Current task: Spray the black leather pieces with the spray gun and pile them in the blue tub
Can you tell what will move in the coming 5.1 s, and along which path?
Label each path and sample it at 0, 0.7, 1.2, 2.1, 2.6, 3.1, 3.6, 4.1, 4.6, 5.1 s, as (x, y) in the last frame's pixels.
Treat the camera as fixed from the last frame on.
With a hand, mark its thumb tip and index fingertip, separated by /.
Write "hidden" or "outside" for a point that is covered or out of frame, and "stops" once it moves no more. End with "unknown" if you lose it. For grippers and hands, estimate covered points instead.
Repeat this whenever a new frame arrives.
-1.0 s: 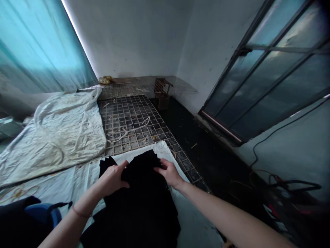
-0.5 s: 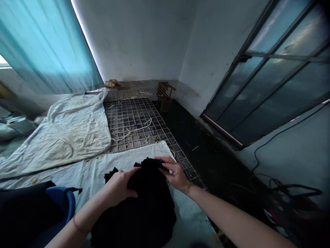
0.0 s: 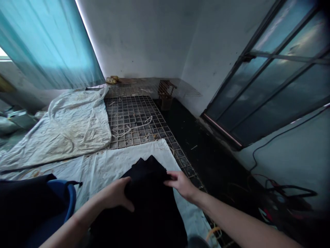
stack of black leather pieces: (142, 209) (140, 205) (138, 207) (140, 207) (135, 213) (121, 198) (133, 205) (132, 207) (137, 206) (137, 205)
left hand: (131, 210)/(134, 186) (132, 186)/(125, 174) (132, 185)/(125, 175) (144, 184)/(137, 174) unknown
right hand: (163, 182)/(160, 179) (146, 169)/(147, 162) (146, 169)/(148, 167) (159, 171)/(159, 168) (150, 197)/(148, 190) (146, 178)/(150, 174) (153, 179)/(154, 173) (155, 178)/(155, 172) (153, 173)/(150, 167) (149, 171)/(153, 170)

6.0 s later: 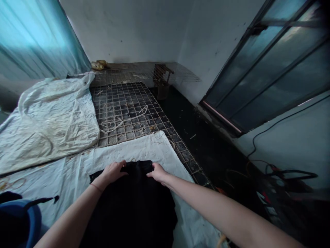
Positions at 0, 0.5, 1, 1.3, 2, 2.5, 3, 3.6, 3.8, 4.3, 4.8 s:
stack of black leather pieces: (131, 205) (133, 205) (124, 215) stops
metal spray gun: outside outside outside outside outside (201, 241) (175, 206) (175, 213) (174, 210) (175, 198) (173, 203)
left hand: (126, 173)/(126, 168) (127, 172)/(127, 161) (147, 189)/(144, 175) (146, 200)/(143, 182) (152, 214)/(149, 194) (153, 216)/(150, 194) (154, 215)/(148, 195) (157, 221)/(149, 192) stops
right hand: (147, 176)/(148, 169) (149, 177)/(151, 165) (146, 178)/(142, 174) (174, 201)/(160, 177) outside outside (180, 226)/(177, 224) (179, 231)/(174, 229) (178, 229)/(176, 231) (175, 217)/(175, 213) (162, 212)/(165, 204)

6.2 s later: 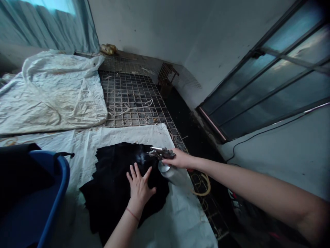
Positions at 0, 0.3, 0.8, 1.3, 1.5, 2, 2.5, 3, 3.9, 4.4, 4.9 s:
metal spray gun: (166, 163) (165, 154) (165, 150) (165, 149) (168, 156) (171, 164) (171, 176) (175, 166) (162, 160) (157, 161) (157, 161)
right hand: (164, 164)/(167, 166) (162, 156)/(167, 157) (162, 151)/(165, 152) (160, 147)/(164, 148) (163, 154)/(166, 153) (170, 166)/(173, 165) (169, 175)/(172, 175) (179, 170)/(176, 168) (155, 158)/(158, 160) (150, 157)/(153, 159) (150, 158)/(152, 160)

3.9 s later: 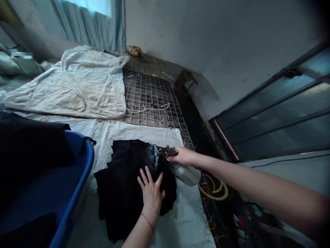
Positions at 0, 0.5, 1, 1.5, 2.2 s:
metal spray gun: (178, 164) (173, 164) (172, 164) (172, 159) (176, 159)
right hand: (170, 161)/(174, 163) (165, 159)/(169, 161) (165, 159)/(167, 162) (167, 156)/(170, 158) (169, 154)/(171, 156)

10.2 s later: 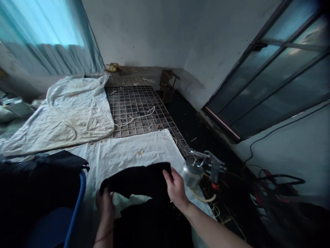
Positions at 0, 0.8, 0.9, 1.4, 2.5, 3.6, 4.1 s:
stack of black leather pieces: (152, 226) (152, 226) (152, 226) (152, 226) (152, 226) outside (136, 220)
metal spray gun: (196, 169) (196, 169) (196, 169) (185, 152) (178, 147) stops
single black leather piece: (138, 180) (129, 169) stops
left hand: (108, 184)/(108, 184) (118, 168)/(106, 164) (128, 169)/(116, 162) (149, 175)/(143, 167) (148, 186)/(144, 175) outside (114, 187)/(112, 185)
right hand: (162, 171)/(159, 170) (174, 164)/(179, 158) (203, 162)/(208, 158) (192, 151)/(190, 148) (186, 154)/(185, 150) (178, 241)/(175, 238) (157, 171)/(156, 172)

